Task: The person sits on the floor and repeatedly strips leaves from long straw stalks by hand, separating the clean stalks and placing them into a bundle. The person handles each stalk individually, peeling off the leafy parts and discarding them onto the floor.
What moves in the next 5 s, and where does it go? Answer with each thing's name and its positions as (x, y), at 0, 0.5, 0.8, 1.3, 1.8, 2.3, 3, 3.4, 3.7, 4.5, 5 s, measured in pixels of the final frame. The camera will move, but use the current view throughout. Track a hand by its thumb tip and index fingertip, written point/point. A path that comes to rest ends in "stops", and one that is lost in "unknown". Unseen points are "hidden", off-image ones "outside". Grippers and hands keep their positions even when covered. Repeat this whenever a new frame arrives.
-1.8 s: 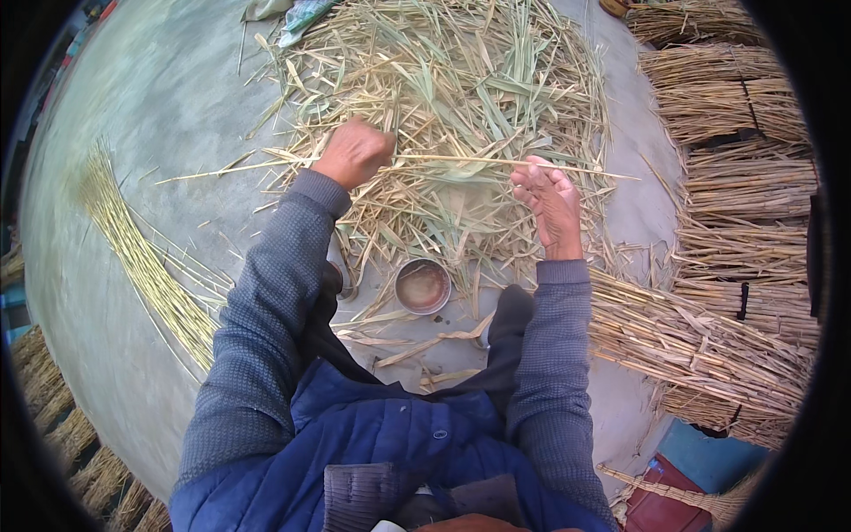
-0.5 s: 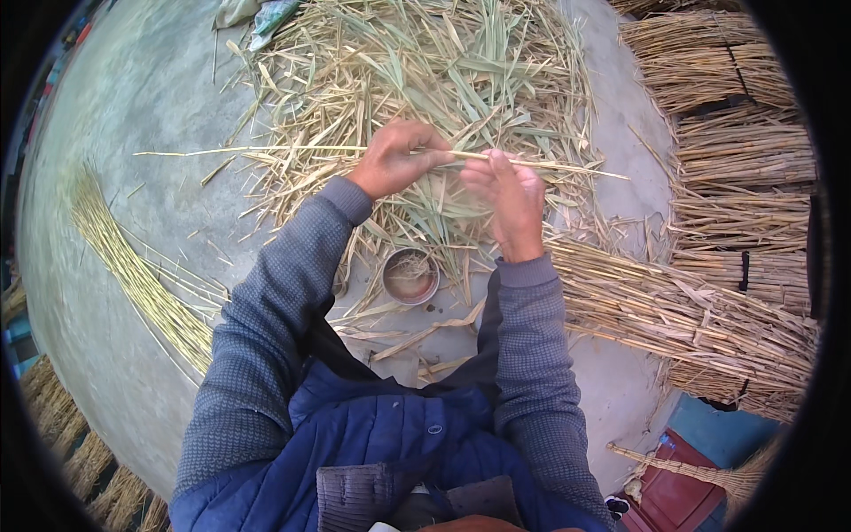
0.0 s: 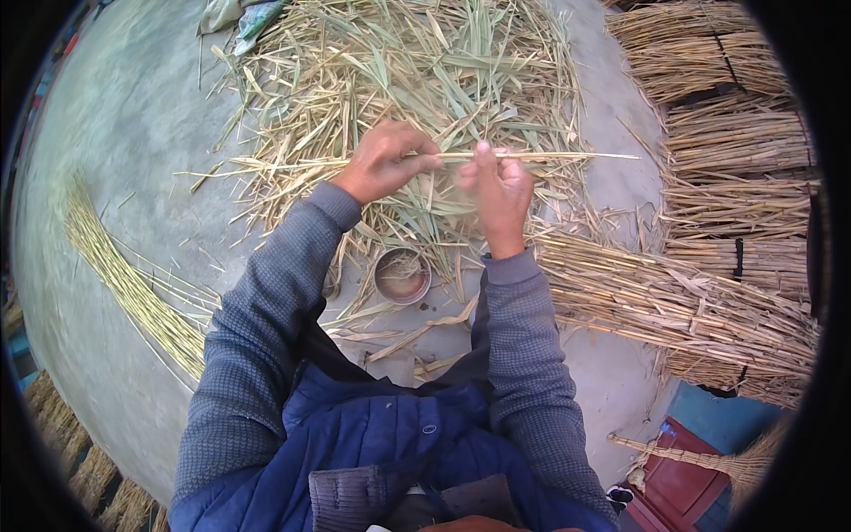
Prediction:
thin straw stalk: (412, 157) (409, 146) (411, 146) (370, 151) (359, 161) (374, 167) (350, 173) (154, 237) hidden hidden hidden
left hand: (437, 162)/(430, 155) (350, 79)/(349, 78) (396, 129)/(385, 111) (421, 162)/(420, 137) (452, 156)/(449, 149) (429, 159)/(421, 138) (367, 184)/(358, 176) (173, 248)/(171, 246) (145, 347)/(148, 353) (352, 264)/(346, 251) (354, 274)/(350, 259)
right hand: (482, 143)/(474, 157) (514, 141)/(501, 160) (502, 139)/(491, 152) (507, 141)/(496, 145) (491, 144)/(473, 157) (506, 139)/(491, 156) (555, 150)/(519, 150) (520, 152)/(489, 161) (455, 187)/(452, 196) (408, 290)/(414, 268) (424, 177)/(429, 156)

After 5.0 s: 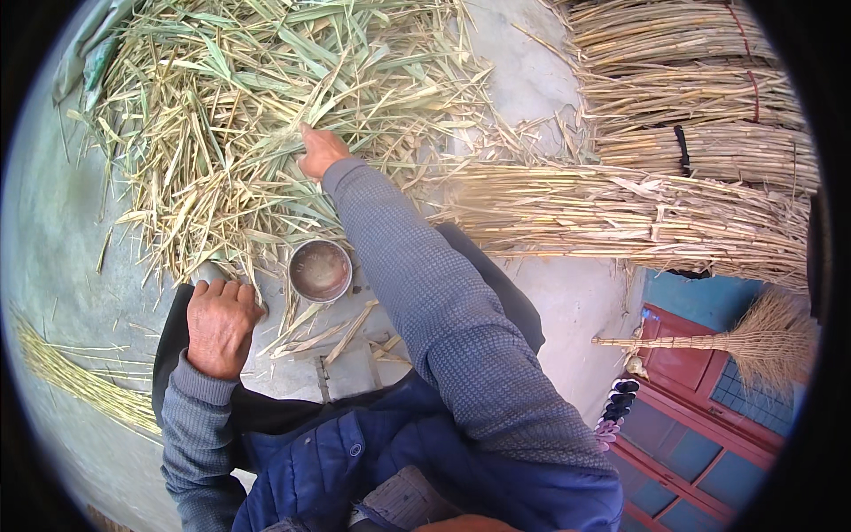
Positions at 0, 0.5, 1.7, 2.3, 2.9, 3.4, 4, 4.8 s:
long curved straw stalk: hidden hidden (543, 81) (491, 92) (445, 97) (444, 95) (443, 100) (431, 91)
left hand: (258, 314)/(246, 302) (283, 304)/(270, 290) (265, 189)/(245, 161) (207, 172)/(192, 167) (265, 172)/(256, 134) (261, 156)/(259, 143) (136, 125)/(128, 125) (192, 186)/(180, 175)
right hand: (301, 161)/(301, 134) (530, 159)/(535, 157) (555, 76)/(548, 75) (477, 78)/(471, 79) (402, 91)/(399, 96) (383, 94)/(384, 97) (384, 97)/(384, 96) (476, 85)/(467, 75)

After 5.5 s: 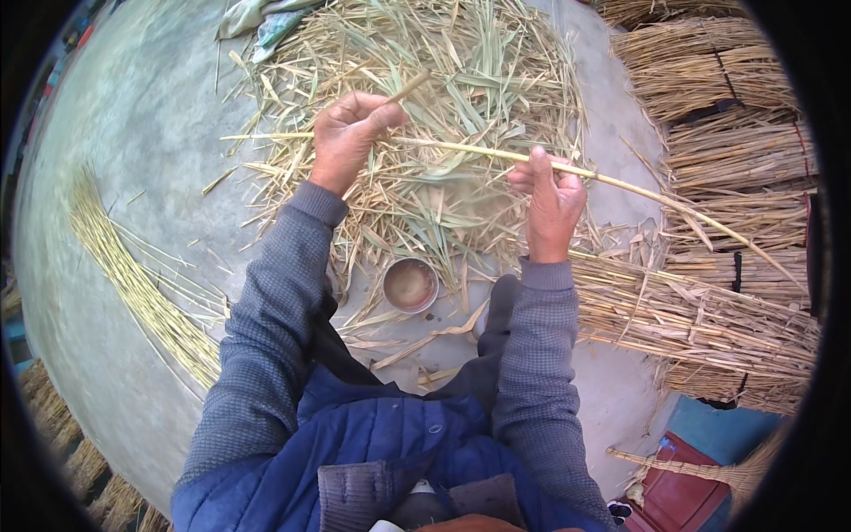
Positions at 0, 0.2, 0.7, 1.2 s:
long curved straw stalk: (532, 160) (531, 160) (531, 158) (553, 165)
brown leaf sheath piece: (404, 90) (285, 51) hidden hidden
left hand: (401, 115)/(396, 112) (298, 71)/(305, 75) (405, 153)/(400, 146) (380, 149)/(374, 141)

